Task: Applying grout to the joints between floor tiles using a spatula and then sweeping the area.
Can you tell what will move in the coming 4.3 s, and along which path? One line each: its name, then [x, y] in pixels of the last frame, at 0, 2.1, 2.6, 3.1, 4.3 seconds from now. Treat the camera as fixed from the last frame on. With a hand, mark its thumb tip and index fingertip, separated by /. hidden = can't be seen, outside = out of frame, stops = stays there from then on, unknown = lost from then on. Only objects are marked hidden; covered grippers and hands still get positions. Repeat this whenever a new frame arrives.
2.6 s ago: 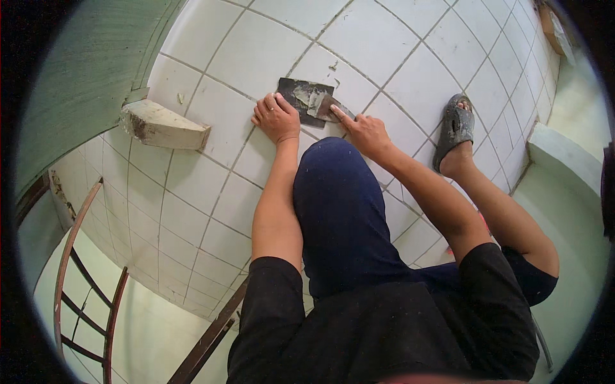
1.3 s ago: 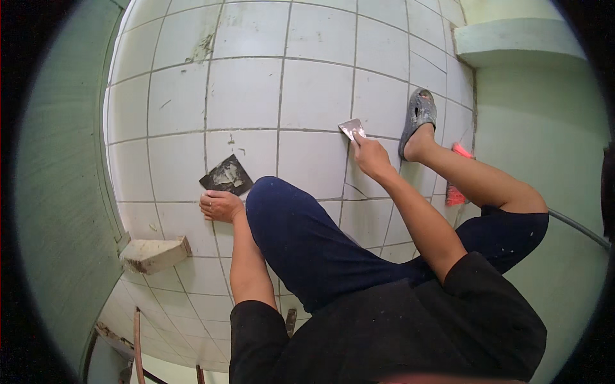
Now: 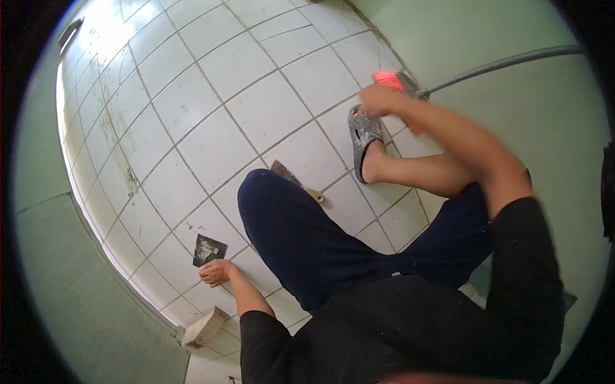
broom with gray handle and pink bristles: [500, 64] outside [147, 53] [197, 65] [320, 41]
left hand: [200, 265]/[202, 269] outside unknown
right hand: [367, 111]/[375, 107] [349, 21]/[351, 18] [211, 63]/[208, 63] [282, 63]/[284, 55] [353, 44]/[352, 43]

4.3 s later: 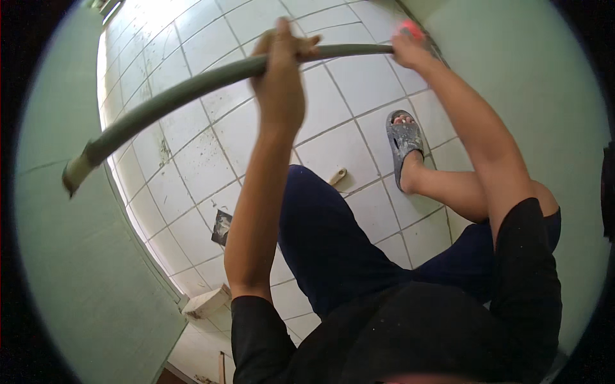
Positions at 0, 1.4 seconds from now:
broom with gray handle and pink bristles: [336, 50] [249, 78]
left hand: [269, 31]/[290, 46] [43, 176]/[57, 205]
right hand: [389, 52]/[388, 50] [271, 79]/[302, 71]

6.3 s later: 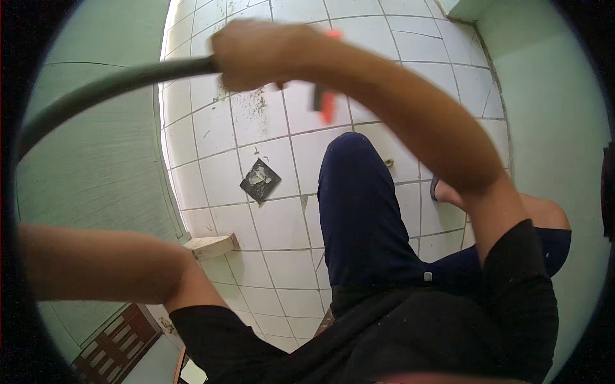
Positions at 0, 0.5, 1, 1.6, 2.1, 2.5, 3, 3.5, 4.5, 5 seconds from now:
metal putty knife with wooden handle: [388, 163] [388, 163] [388, 163] [383, 161] [316, 127] [309, 116] [309, 113] [362, 106] hidden hidden
broom with gray handle and pink bristles: [192, 67] [221, 74] [308, 12] [397, 45] [388, 77] [384, 107] [378, 106] [406, 134] [552, 90] [562, 106]
right hand: [242, 73]/[247, 70] [258, 87]/[260, 89] [356, 32]/[351, 26] [460, 71]/[456, 68] [441, 85]/[439, 82] [420, 103]/[420, 102] [409, 101]/[408, 101] [432, 121]/[432, 116] [548, 95]/[540, 83] [564, 103]/[558, 112]

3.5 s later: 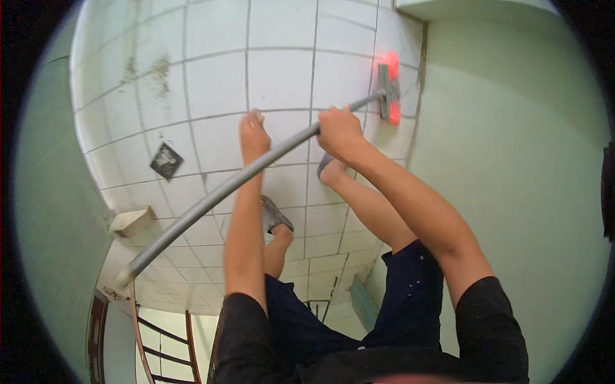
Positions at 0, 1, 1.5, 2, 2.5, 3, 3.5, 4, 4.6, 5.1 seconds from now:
broom with gray handle and pink bristles: [298, 139] [455, 169] [470, 169] [468, 108] outside outside hidden outside outside hidden
left hand: [258, 118]/[254, 111] [523, 340]/[531, 304] unknown
right hand: [327, 130]/[329, 124] [440, 180]/[445, 159] [472, 169]/[461, 171] [461, 105]/[458, 105] outside/[346, 7] outside outside outside outside unknown

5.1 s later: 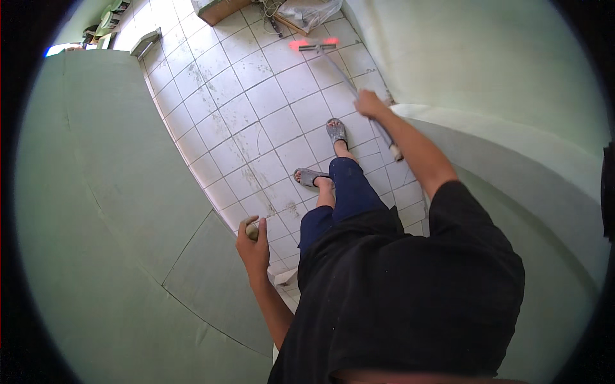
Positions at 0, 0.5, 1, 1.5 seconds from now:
metal putty knife with wooden handle: [253, 231] [280, 211] [284, 207] [293, 205]
broom with gray handle and pink bristles: [352, 88] [367, 99] [370, 71] [388, 128]
left hand: [263, 220]/[258, 220] [290, 205]/[283, 206] [296, 195]/[289, 196] [304, 196]/[297, 196]
right hand: [357, 101]/[359, 96] [369, 116]/[372, 121] [377, 80]/[379, 80] [399, 140]/[399, 137]

